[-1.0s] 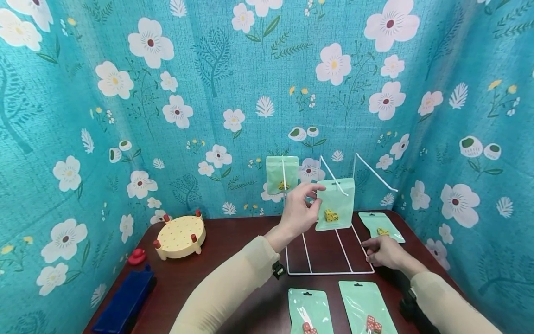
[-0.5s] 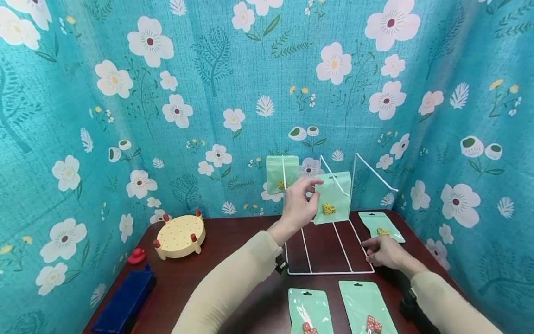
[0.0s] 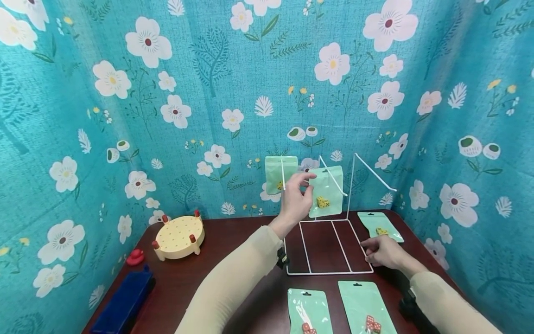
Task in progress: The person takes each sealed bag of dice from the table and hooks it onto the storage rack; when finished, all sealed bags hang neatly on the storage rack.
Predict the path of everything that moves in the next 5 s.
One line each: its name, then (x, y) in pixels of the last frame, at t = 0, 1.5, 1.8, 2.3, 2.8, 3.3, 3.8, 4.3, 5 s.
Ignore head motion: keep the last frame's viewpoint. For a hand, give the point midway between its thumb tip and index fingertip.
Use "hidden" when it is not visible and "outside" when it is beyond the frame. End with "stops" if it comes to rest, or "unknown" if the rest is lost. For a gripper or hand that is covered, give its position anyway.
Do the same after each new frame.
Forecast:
green bag of yellow dice: (326, 192) (322, 178) stops
green bag of red dice: (309, 315) (309, 315) (309, 315) (309, 315) (312, 314) (309, 312) (309, 311) (310, 302) (316, 265)
left hand: (320, 181) (316, 177) (319, 212) (303, 296) (308, 315) (302, 304) (303, 297) (307, 284) (311, 251)

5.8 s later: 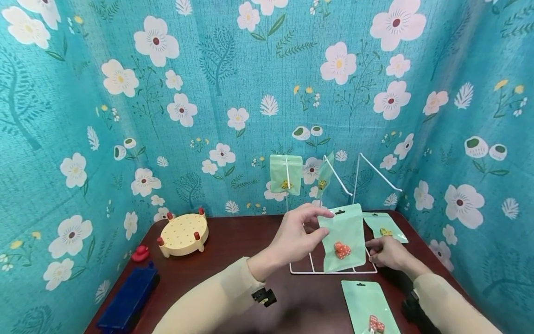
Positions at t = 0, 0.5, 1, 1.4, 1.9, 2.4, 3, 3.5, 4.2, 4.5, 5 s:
green bag of red dice: (343, 238) (353, 227) (356, 222) (353, 218) (350, 214) (348, 208) (341, 197) (340, 193) (335, 188) (333, 186) (333, 185)
left hand: (336, 224) (348, 212) (350, 206) (348, 204) (345, 199) (342, 194) (337, 184) (335, 180) (329, 175) stops

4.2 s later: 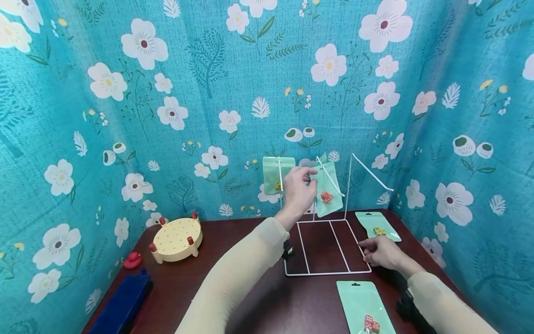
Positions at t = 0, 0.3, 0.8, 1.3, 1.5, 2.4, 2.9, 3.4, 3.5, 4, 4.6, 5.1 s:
left hand: (322, 176) (320, 175) (321, 175) (326, 209) (307, 232) (290, 261) stops
right hand: (368, 253) (368, 252) (367, 252) (368, 252) (371, 251) (394, 229) (396, 227) (396, 228) (395, 228) (393, 226) (394, 222) (403, 220)

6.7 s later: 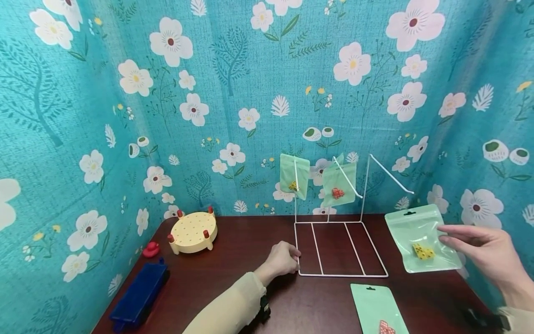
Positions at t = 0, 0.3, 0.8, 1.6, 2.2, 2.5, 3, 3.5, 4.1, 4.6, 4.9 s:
green bag of yellow dice: (422, 239) (424, 239) (427, 227) (416, 218) (408, 216) (406, 212) (398, 206) (392, 200) (386, 190) (381, 188) (380, 186)
right hand: (444, 235) (448, 235) (454, 222) (441, 214) (434, 212) (430, 209) (421, 203) (414, 196) (406, 187) (402, 183) (400, 182)

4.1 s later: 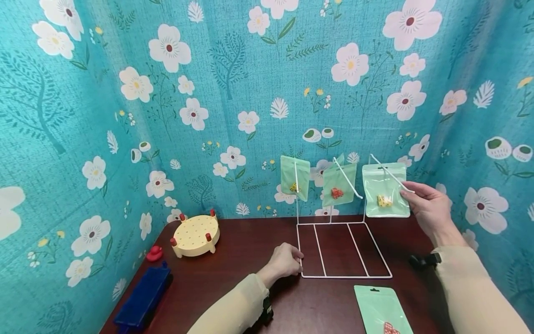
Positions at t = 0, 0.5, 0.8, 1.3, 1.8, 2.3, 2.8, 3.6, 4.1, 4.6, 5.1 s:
green bag of yellow dice: (386, 190) (383, 188) (382, 186) (378, 182) stops
green bag of red dice: (384, 314) (384, 314) (384, 314) (384, 314) (384, 314) (384, 314) (384, 316) (383, 311) (383, 307) (383, 300) (388, 286)
right hand: (407, 187) (403, 183) (401, 182) (400, 190) (391, 261) (391, 301) (392, 299) (393, 293) (395, 284) (394, 279) (403, 267)

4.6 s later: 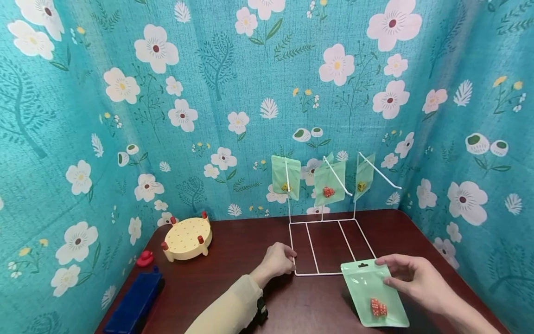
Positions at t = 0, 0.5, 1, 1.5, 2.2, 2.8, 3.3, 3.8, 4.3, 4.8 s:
green bag of red dice: (374, 294) (378, 280) (384, 264) (390, 248) (400, 223) (396, 215) (390, 211) (386, 206) (384, 202) (379, 196)
right hand: (383, 273) (391, 261) (403, 246) (415, 232) (429, 206) (424, 198) (415, 193) (409, 188) (407, 183) (401, 177)

